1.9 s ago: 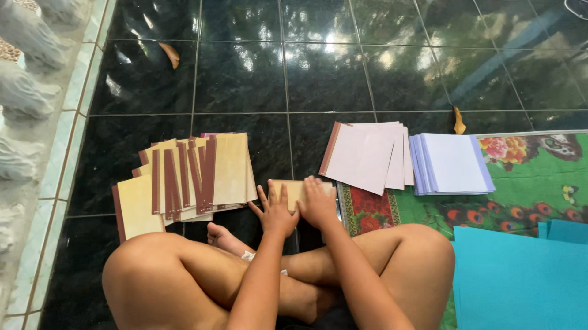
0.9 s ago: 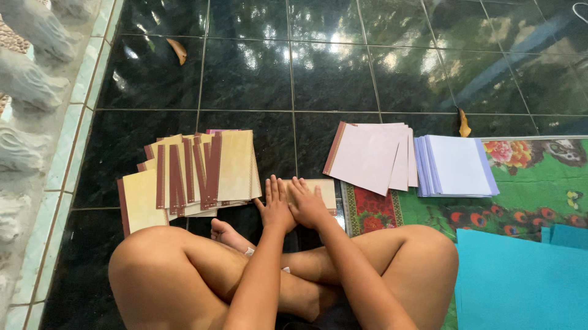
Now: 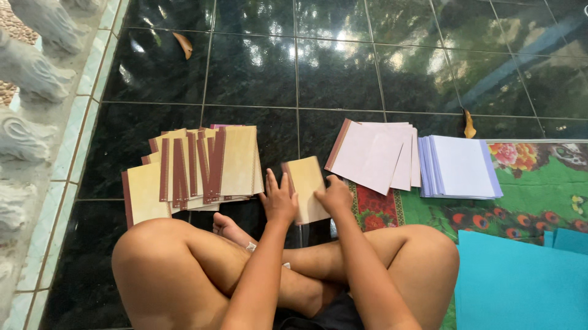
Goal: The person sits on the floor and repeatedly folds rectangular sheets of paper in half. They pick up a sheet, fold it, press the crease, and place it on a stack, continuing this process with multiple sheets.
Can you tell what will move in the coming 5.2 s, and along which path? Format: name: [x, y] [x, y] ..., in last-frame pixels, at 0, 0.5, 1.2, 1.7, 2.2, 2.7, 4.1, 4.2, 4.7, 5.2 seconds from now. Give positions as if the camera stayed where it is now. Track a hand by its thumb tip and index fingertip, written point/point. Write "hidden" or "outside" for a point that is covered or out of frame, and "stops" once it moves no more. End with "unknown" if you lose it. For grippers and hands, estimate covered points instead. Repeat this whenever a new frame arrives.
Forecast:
yellow and pink paper sheet with maroon edge: [306, 190] [300, 144] [232, 165] stops
yellow and pink paper sheet with maroon edge: [364, 156] [364, 156] [364, 156] [315, 194] [312, 200] [301, 192] [306, 193] [307, 193] [305, 189] [305, 187]
left hand: [296, 195]/[285, 174] [291, 194]/[284, 178] [291, 196]/[284, 177] [304, 198]/[295, 174] [307, 204]/[288, 176] [299, 201]/[284, 172] [299, 219]/[294, 195] [300, 219]/[295, 195] [300, 211]/[294, 190] [296, 195]/[294, 190]
right hand: [316, 191]/[327, 178] [312, 153]/[313, 153] [303, 166]/[324, 149] [313, 180]/[326, 172] [321, 167]/[320, 178] [307, 189]/[307, 186] [307, 207]/[302, 184] [308, 208]/[303, 184] [299, 205]/[302, 181] [304, 193]/[301, 182]

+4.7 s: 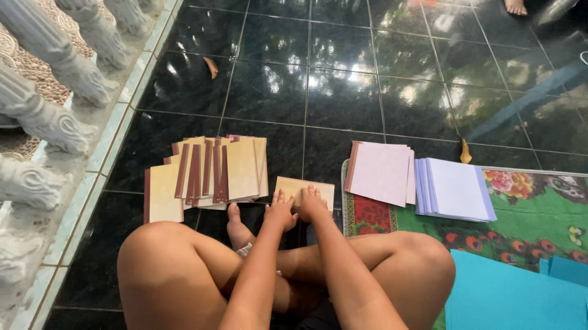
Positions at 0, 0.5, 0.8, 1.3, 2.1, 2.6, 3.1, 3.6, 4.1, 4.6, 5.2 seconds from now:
yellow and pink paper sheet with maroon edge: [304, 195] [304, 194] [304, 193] [302, 191] [298, 193] [299, 159] [244, 169] stops
yellow and pink paper sheet with maroon edge: [378, 172] [378, 172] [378, 172] [378, 172] [378, 172] [378, 172] [378, 172] [378, 172] [351, 166] [308, 185] [308, 187]
left hand: [298, 215]/[293, 196] [295, 201]/[294, 196] [295, 214]/[298, 186] [306, 204]/[297, 181] [304, 205]/[284, 179] [292, 196]/[277, 179] [286, 194]/[274, 184] [293, 198]/[280, 182] [295, 201]/[278, 183] [304, 211]/[299, 194] [307, 208]/[298, 193]
right hand: [297, 211]/[302, 189] [303, 199]/[302, 190] [299, 192]/[302, 182] [310, 190]/[327, 178] [314, 199]/[323, 193] [311, 179]/[312, 177] [261, 181]/[269, 179] [266, 170]/[273, 179] [329, 191]/[328, 181] [323, 190]/[321, 184] [323, 185]/[331, 174]

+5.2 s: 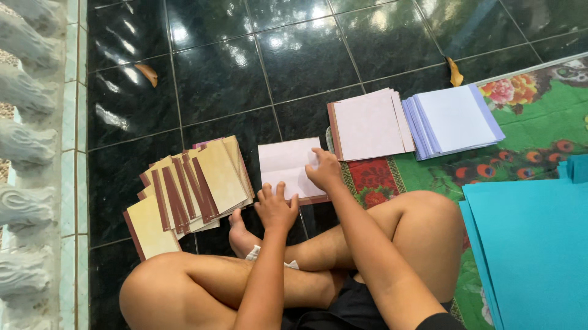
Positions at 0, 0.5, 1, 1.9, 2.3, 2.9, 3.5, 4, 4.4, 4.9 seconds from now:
yellow and pink paper sheet with maroon edge: [293, 171] [293, 170] [296, 182] [298, 183] [297, 184] [296, 183] [294, 183] [295, 182] [292, 186] [292, 181]
left hand: [298, 197]/[283, 185] [297, 197]/[281, 182] [297, 198]/[270, 186] [305, 206]/[287, 179] [305, 196]/[284, 177] [300, 193]/[278, 172] stops
right hand: [307, 165]/[312, 150] [317, 148]/[322, 147] [314, 170]/[314, 174] [268, 192]/[272, 172] [303, 181]/[315, 158] [302, 184]/[311, 161] [288, 177]/[296, 158] [282, 192]/[275, 173] [305, 183]/[306, 161] [314, 174]/[315, 174]

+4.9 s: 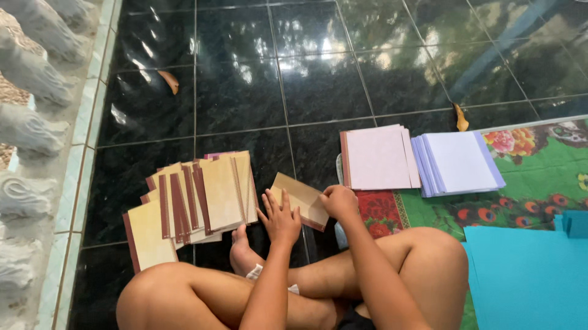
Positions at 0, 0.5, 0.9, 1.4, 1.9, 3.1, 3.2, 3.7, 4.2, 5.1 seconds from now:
yellow and pink paper sheet with maroon edge: [300, 201] [291, 163] [231, 184] [208, 190] stops
yellow and pink paper sheet with maroon edge: [376, 158] [376, 158] [376, 158] [376, 158] [289, 178] [299, 199] stops
left hand: [299, 209]/[284, 191] [302, 212]/[281, 195] [287, 212]/[269, 197] [301, 212]/[278, 192] [300, 212]/[277, 184] [311, 216]/[299, 213] [312, 216]/[300, 214] [307, 215]/[305, 198] [299, 213]/[279, 190] [301, 209]/[291, 187]
right hand: [322, 196]/[323, 196] [299, 182]/[301, 181] [244, 201]/[250, 198] [333, 183]/[359, 165] [308, 205]/[301, 208] [315, 182]/[317, 181] [312, 194]/[316, 184] [313, 195]/[317, 184] [313, 197]/[316, 184] [307, 199]/[324, 180]

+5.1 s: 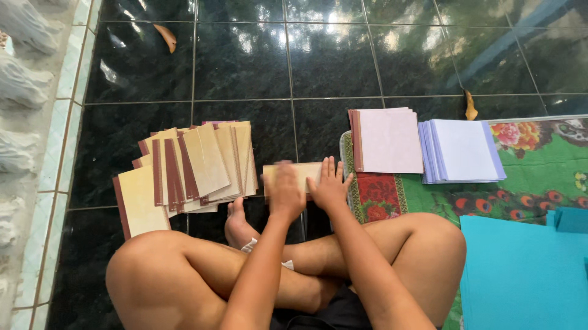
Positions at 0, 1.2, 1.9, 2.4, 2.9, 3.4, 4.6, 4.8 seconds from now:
yellow and pink paper sheet with maroon edge: [298, 182] [302, 181] [297, 183] [298, 184] [310, 177] [252, 148] [232, 162] [232, 162]
yellow and pink paper sheet with maroon edge: [388, 141] [388, 141] [388, 141] [388, 141] [388, 141] [388, 141] [385, 143] [313, 138]
left hand: [300, 187]/[292, 164] [296, 191]/[276, 169] [306, 200]/[281, 175] [308, 199]/[283, 174] [305, 196]/[273, 171] [302, 199]/[279, 181] [307, 197]/[276, 174] [303, 198]/[275, 174]
right hand: [308, 178]/[325, 160] [309, 175]/[322, 158] [309, 184]/[297, 159] [316, 182]/[309, 163] [328, 170]/[328, 167] [265, 158]/[269, 154] [335, 172]/[361, 153] [319, 180]/[305, 173]

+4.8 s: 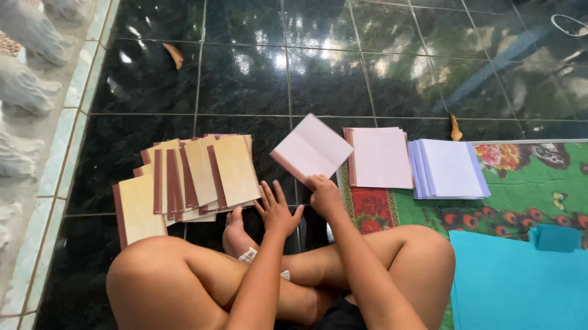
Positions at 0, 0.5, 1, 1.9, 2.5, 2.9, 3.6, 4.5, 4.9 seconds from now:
yellow and pink paper sheet with maroon edge: [311, 151] [300, 177] [299, 189] [297, 195] [298, 194] [300, 196] stops
left hand: [302, 208]/[275, 183] [307, 208]/[294, 187] [304, 208]/[293, 188] [305, 207]/[296, 186] [303, 209]/[294, 187] [304, 217]/[305, 191] [299, 215]/[287, 183] [312, 216]/[317, 189] [306, 209]/[284, 184]
right hand: [317, 191]/[304, 184] [319, 179]/[333, 161] [348, 160]/[326, 171] [315, 190]/[319, 178] [303, 189]/[320, 173] [307, 196]/[315, 169] [289, 200]/[287, 183] [316, 199]/[324, 181] [311, 201]/[322, 182]

